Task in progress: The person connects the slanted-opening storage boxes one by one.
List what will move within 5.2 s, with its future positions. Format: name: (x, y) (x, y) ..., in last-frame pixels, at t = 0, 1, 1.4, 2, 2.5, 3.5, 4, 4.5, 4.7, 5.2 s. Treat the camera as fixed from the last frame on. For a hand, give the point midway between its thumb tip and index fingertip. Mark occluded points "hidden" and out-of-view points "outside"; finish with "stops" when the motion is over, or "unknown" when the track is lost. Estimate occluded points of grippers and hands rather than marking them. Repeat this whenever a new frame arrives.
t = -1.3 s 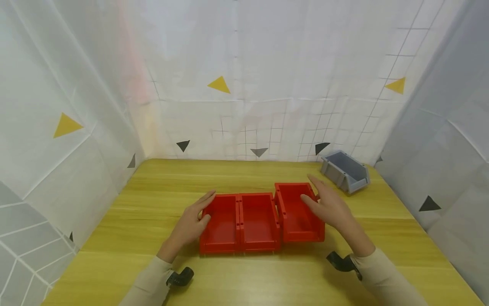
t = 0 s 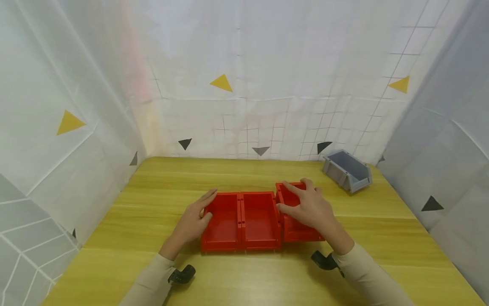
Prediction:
joined pair of red storage boxes: (241, 221) (241, 222) (242, 222) (241, 222) (242, 222) (240, 221) (238, 222) (231, 220) stops
red storage box: (300, 212) (300, 213) (299, 214) (299, 216) (298, 219) (296, 221) (296, 220) (289, 218) stops
left hand: (220, 202) (220, 202) (219, 202) (220, 202) (219, 202) (219, 201) (216, 201) (210, 200) stops
right hand: (287, 194) (285, 194) (285, 195) (284, 197) (283, 200) (282, 200) (281, 201) (294, 189) (305, 180) (335, 161)

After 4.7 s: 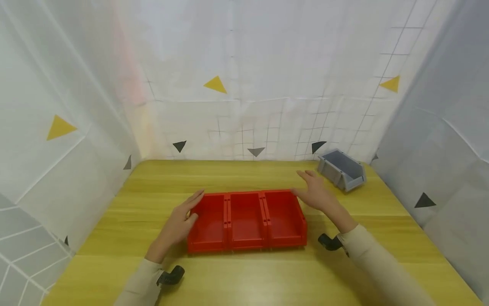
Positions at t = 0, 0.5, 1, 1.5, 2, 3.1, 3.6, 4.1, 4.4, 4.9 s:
red storage box: (284, 219) (282, 219) (281, 219) (281, 219) (281, 219) (277, 221) (277, 220) (277, 220) (274, 217) (275, 217)
gray storage box: (342, 171) (343, 170) (338, 169) (336, 174) (337, 176) (339, 176) (336, 178) (331, 180) (328, 184) (326, 188)
right hand: (300, 180) (329, 161) (344, 164) (356, 165) (359, 175) (360, 168) (357, 168) (350, 168) (346, 170) (344, 175)

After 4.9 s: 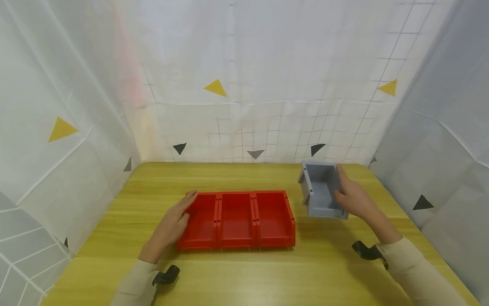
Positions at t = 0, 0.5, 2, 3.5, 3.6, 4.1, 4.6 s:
gray storage box: (324, 190) (320, 198) (315, 208) (312, 212) stops
right hand: (342, 177) (338, 183) (332, 193) (330, 198) stops

